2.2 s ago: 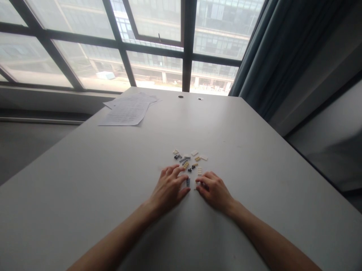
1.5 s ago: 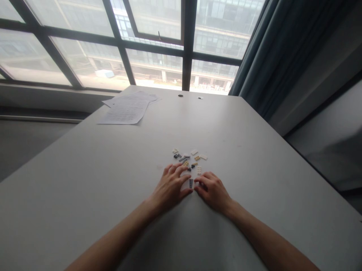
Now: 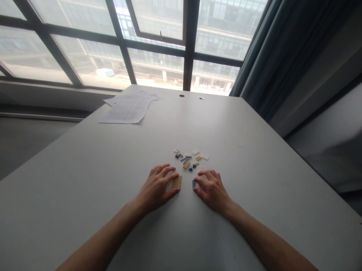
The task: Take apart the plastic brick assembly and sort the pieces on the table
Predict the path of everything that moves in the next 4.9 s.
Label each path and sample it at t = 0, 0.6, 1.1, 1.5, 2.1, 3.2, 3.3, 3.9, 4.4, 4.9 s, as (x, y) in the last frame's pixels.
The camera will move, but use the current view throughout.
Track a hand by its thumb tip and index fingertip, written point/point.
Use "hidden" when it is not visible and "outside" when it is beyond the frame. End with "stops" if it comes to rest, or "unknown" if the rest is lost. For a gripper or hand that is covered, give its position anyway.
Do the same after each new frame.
small tan studded plate: (186, 165) (186, 165) (186, 165) (186, 165) (186, 165) (190, 173) (188, 177) (186, 183) stops
right hand: (196, 189)/(194, 181) (197, 189)/(195, 178) (180, 197)/(177, 187) (180, 195)/(178, 184) (185, 168)/(186, 164) (190, 176)/(193, 174) (189, 182)/(190, 177) (188, 189)/(186, 184) (200, 187)/(196, 182) (200, 192)/(195, 191)

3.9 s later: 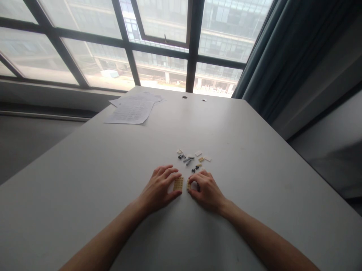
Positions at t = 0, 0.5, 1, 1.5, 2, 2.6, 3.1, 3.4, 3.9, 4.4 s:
right hand: (191, 190)/(189, 185) (203, 189)/(199, 183) (203, 194)/(198, 192) (204, 194)/(200, 191) (208, 191)/(204, 190) (207, 191)/(203, 186) (204, 194)/(199, 190) (205, 193)/(200, 190) (206, 194)/(201, 191) (205, 177)/(203, 170)

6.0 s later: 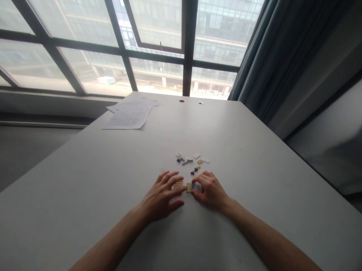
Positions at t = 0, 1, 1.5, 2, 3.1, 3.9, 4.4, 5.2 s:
thin gray brick strip: (185, 163) (185, 163) (185, 163) (199, 175) (204, 182) (201, 185) stops
left hand: (182, 200)/(187, 189) (181, 194)/(184, 180) (185, 163)/(182, 164) (192, 176)/(193, 175) (203, 186)/(205, 177) (199, 190)/(200, 183) stops
right hand: (194, 191)/(192, 185) (200, 185)/(198, 176) (214, 180)/(212, 175) (208, 180)/(205, 172) (204, 186)/(203, 187) (208, 193)/(203, 189) stops

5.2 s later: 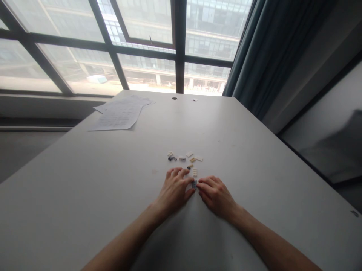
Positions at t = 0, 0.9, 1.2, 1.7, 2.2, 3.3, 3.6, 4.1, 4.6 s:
short light gray brick: (183, 159) (183, 159) (183, 159) (183, 159) (182, 158) (168, 166) stops
cream studded plate: (195, 172) (195, 172) (195, 172) (195, 172) (195, 172) hidden hidden (196, 160) (203, 184)
left hand: (193, 189)/(195, 182) (169, 192)/(170, 178) (168, 185)/(167, 175) (181, 161)/(184, 158) (181, 158)/(183, 160) (166, 167)/(169, 167) (169, 168)/(170, 165) (168, 168)/(168, 166) (186, 189)/(188, 182)
right hand: (201, 191)/(195, 187) (200, 192)/(195, 188) (201, 191)/(196, 186) (203, 190)/(198, 185) (202, 190)/(197, 185) (190, 169)/(189, 165) (190, 168)/(187, 165) (194, 158)/(194, 160) (207, 185)/(205, 183)

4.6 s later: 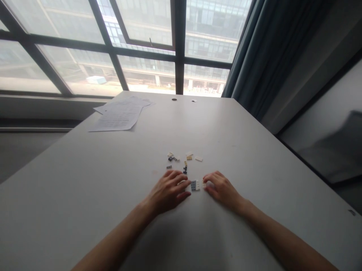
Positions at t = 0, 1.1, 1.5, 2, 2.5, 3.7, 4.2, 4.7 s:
wide white tile: (189, 154) (189, 154) (189, 154) (189, 154) (189, 154) (187, 151) (188, 182) (195, 201)
narrow white tile: (199, 159) (199, 159) (199, 159) (199, 159) hidden (198, 160) (205, 180) (203, 202)
left hand: (187, 188)/(189, 182) (196, 203)/(198, 190) (197, 204)/(198, 191) (168, 167)/(168, 164) (170, 168)/(170, 169) (189, 154)/(189, 150) (189, 185)/(186, 176) (193, 214)/(196, 208)
right hand: (207, 185)/(205, 183) (204, 190)/(200, 184) (204, 190)/(199, 184) (208, 177)/(203, 173) (188, 177)/(184, 175) (197, 162)/(196, 159) (205, 184)/(202, 178) (207, 208)/(202, 203)

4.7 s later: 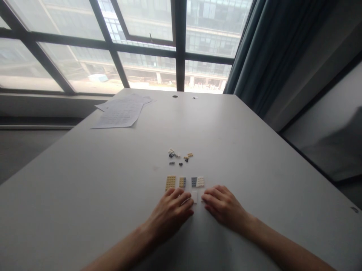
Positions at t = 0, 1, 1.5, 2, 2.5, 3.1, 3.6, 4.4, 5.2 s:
dark gray bracket piece: (171, 155) (171, 155) (171, 155) (170, 156) (182, 167) (188, 174) (191, 194) (194, 194) (195, 194)
left hand: (192, 209)/(195, 204) (196, 212)/(200, 201) (169, 160)/(169, 157) (170, 156)/(170, 156) (181, 171)/(180, 167) (190, 178)/(186, 175) (191, 197)/(191, 196) (193, 196)/(193, 198) (175, 171)/(175, 169)
right hand: (206, 204)/(201, 199) (207, 205)/(202, 196) (209, 191)/(203, 184) (196, 168)/(192, 164) (188, 173)/(186, 165) (189, 172)/(187, 173) (204, 196)/(197, 193) (204, 198)/(200, 200) (205, 197)/(201, 196)

